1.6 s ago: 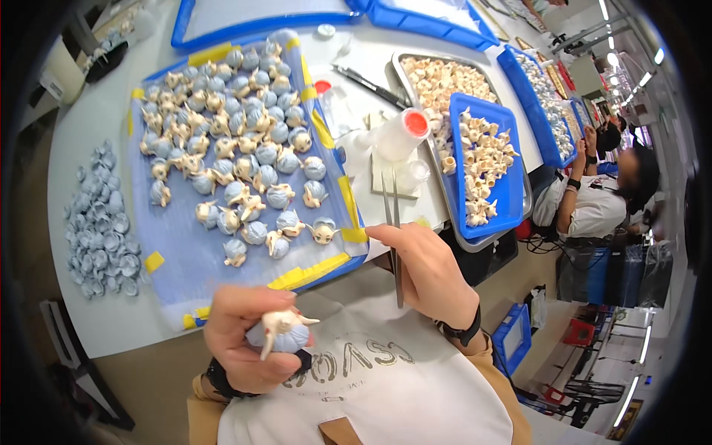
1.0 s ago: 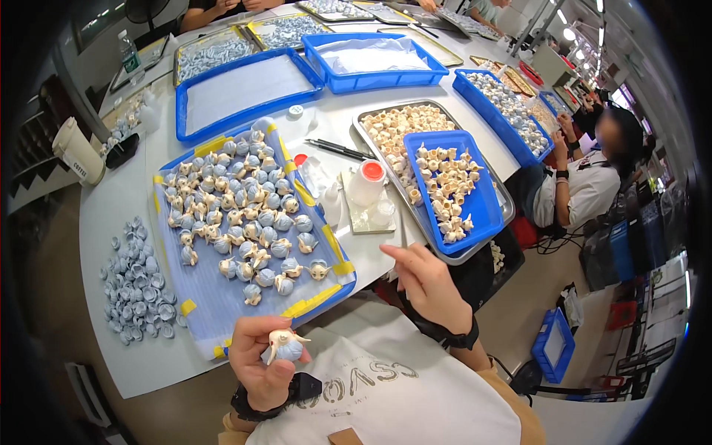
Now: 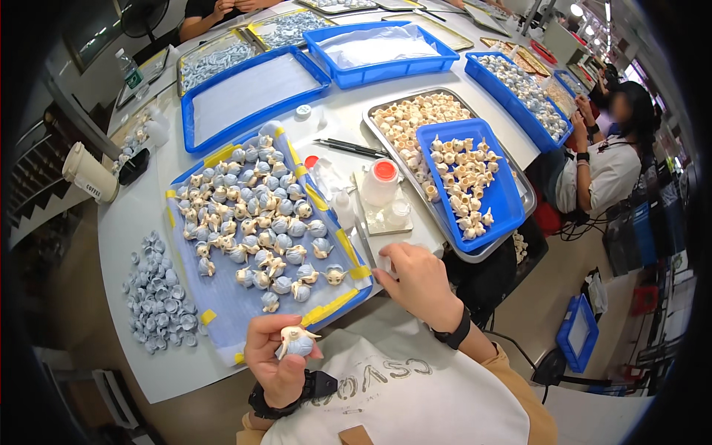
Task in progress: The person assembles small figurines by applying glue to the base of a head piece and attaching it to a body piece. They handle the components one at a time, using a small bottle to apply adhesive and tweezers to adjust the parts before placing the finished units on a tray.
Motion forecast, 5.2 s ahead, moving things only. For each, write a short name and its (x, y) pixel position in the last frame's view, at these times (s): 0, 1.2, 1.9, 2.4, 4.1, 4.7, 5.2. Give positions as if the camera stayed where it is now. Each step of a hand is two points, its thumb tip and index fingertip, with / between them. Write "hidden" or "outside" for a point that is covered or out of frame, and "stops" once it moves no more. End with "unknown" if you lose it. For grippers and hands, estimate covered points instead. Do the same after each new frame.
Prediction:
blue-haired figurine head: (296, 342) (329, 357) (219, 305) (224, 283) stops
cream figurine face piece: hidden hidden hidden hidden (327, 327) (321, 319) (422, 204)
left hand: (292, 361)/(290, 318) (338, 372)/(333, 339) (223, 318)/(218, 297) (217, 283)/(219, 267) (311, 337)/(332, 321) (296, 334)/(322, 314) (299, 337)/(302, 308)
right hand: (381, 268)/(385, 251) (337, 365)/(305, 330) (506, 206)/(509, 192) (498, 220)/(494, 204) (336, 342)/(314, 330) (336, 327)/(324, 303) (425, 213)/(420, 193)

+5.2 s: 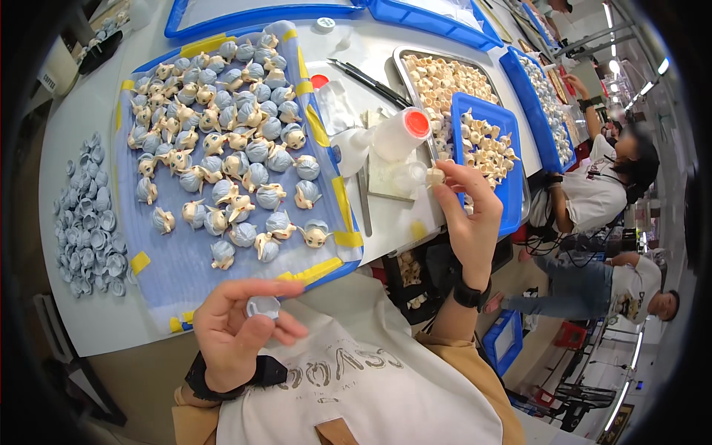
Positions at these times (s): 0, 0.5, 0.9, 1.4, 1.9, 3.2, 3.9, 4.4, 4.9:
cream figurine face piece: (435, 176) (425, 175) (422, 172) (423, 172) (431, 174) (266, 330) (176, 252) stops
light blue hair cap: (263, 308) (274, 308) (273, 310) (278, 308) (277, 302) (253, 330) (175, 263) stops
small translucent glue bottle: (352, 151) (352, 151) (352, 151) (352, 151) (352, 151) (352, 151) (360, 152) (480, 219) (471, 204)
left hand: (264, 322)/(269, 276) (272, 332)/(270, 281) (279, 338)/(273, 287) (278, 335)/(268, 287) (278, 329)/(264, 278) (255, 346)/(247, 294) (100, 337)/(78, 323) (108, 306)/(79, 280) (88, 307)/(66, 290)
right hand: (440, 188)/(443, 164) (436, 184)/(432, 162) (435, 180)/(430, 161) (433, 180)/(431, 162) (435, 186)/(443, 165) (312, 346)/(305, 278) (340, 193)/(351, 160) (469, 231)/(486, 192) (468, 211)/(472, 182)

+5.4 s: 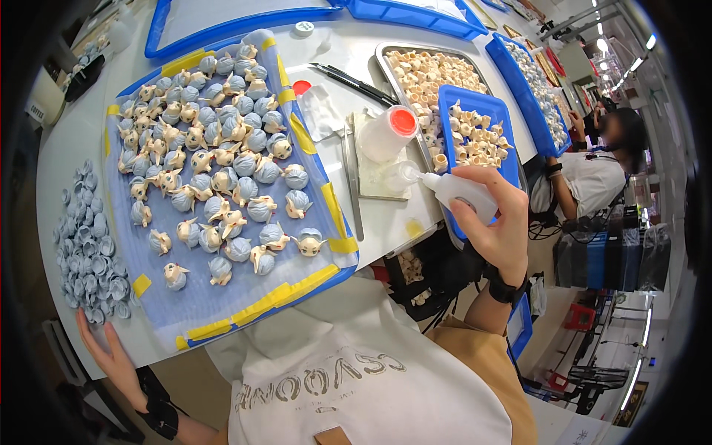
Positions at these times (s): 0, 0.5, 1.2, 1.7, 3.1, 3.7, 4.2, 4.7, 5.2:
small translucent glue bottle: (465, 197) (468, 202) (443, 208) (361, 173) (333, 163) stops
cream figurine face piece: hidden hidden hidden hidden (479, 212) (517, 207) (396, 306) (356, 315) (342, 325)
handful of light blue hair caps: hidden hidden hidden hidden (108, 321) (87, 341) (95, 317) (189, 383) (270, 340)
left hand: (101, 325)/(79, 309) (101, 324)/(80, 308) (103, 322)/(81, 307) (106, 325)/(83, 312) (112, 318)/(102, 314) (84, 336)/(84, 324) (99, 320)/(90, 305) (200, 377)/(199, 349) (287, 353)/(298, 318)
right hand: (459, 203)/(460, 173) (465, 209)/(468, 179) (439, 221)/(453, 180) (359, 183)/(382, 142) (485, 218)/(487, 206) (511, 205)/(512, 196) (402, 316)/(391, 291) (362, 316)/(339, 298) (345, 347)/(338, 307)

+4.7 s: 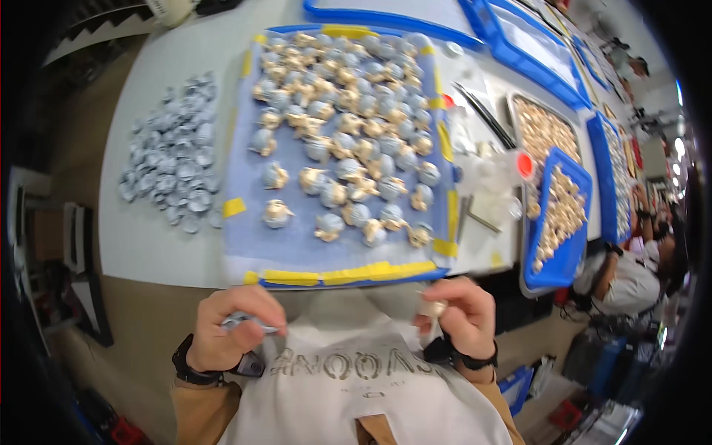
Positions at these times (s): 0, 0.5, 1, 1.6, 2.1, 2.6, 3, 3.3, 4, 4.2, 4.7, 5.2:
cream figurine face piece: (434, 310) (424, 314) (528, 216) (516, 211) (518, 212) (518, 212) (529, 212) (525, 218) (389, 299) (391, 308) (392, 299) (365, 295)
handful of light blue hair caps: (243, 323) (358, 306) (302, 283) (309, 278) (312, 287) (324, 288) (326, 289) (343, 291) (360, 295) (364, 310) (372, 316) (340, 307)
left hand: (260, 321)/(271, 293) (378, 322)/(387, 295) (289, 300)/(295, 251) (302, 290)/(318, 259) (321, 313)/(317, 263) (328, 307)/(325, 268) (332, 308)/(330, 272) (348, 301)/(353, 273) (375, 288)/(387, 290) (374, 280)/(399, 293) (366, 280)/(390, 314) (352, 317)/(357, 299)
right hand: (438, 313)/(425, 291) (418, 335)/(428, 297) (530, 226)/(537, 211) (520, 221)/(527, 204) (519, 220)/(529, 210) (522, 219)/(529, 209) (532, 217)/(538, 207) (529, 222)/(535, 213) (389, 325)/(397, 285) (375, 335)/(388, 272) (358, 330)/(388, 282) (348, 331)/(358, 251)

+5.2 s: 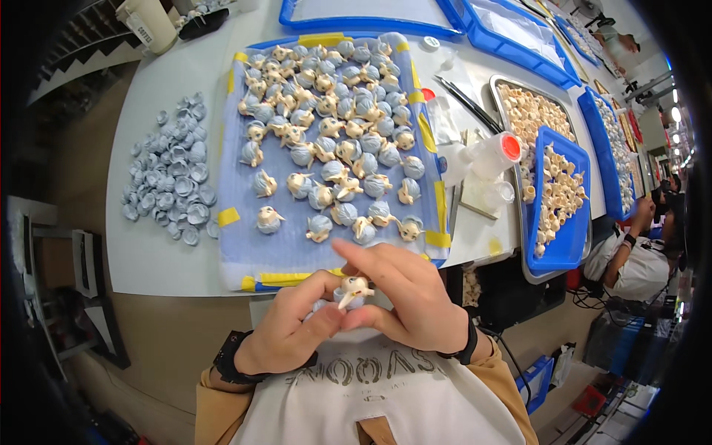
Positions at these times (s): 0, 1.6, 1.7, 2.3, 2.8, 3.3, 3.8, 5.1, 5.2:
pile of light blue hair caps: (171, 170) (170, 179) (174, 177) (174, 180) (175, 181) (173, 186) (175, 181) (168, 179) (168, 179)
left hand: (340, 310)/(351, 295) (125, 196)/(129, 173) (135, 210)/(139, 186) (110, 152)/(123, 146) (135, 175)/(141, 159) (169, 272)/(133, 219) (185, 262)/(143, 214) (199, 249)/(192, 234) (192, 254)/(186, 237)
right hand: (341, 326)/(344, 246) (395, 277)/(387, 254) (395, 277)/(388, 254) unknown

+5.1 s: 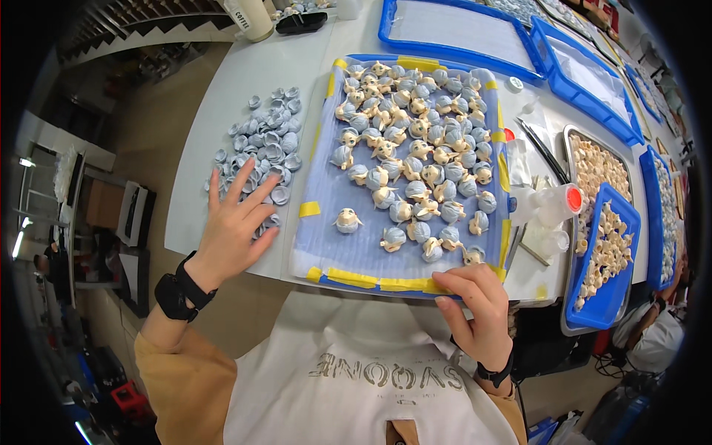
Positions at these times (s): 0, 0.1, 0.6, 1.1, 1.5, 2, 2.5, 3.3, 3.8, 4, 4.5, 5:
pile of light blue hair caps: (256, 159) (255, 159) (254, 149) (251, 151) (245, 181) (245, 185) (247, 185) (247, 187) (243, 190) stops
left hand: (270, 230)/(267, 215) (262, 233)/(261, 216) (286, 222)/(299, 174) (266, 224)/(280, 185) (303, 102)/(306, 80) (271, 128)/(277, 118) (283, 95)/(263, 84) (256, 117)/(249, 117) (215, 148)/(218, 150) (211, 156)/(215, 151) (198, 192)/(204, 173) (224, 262)/(197, 194)

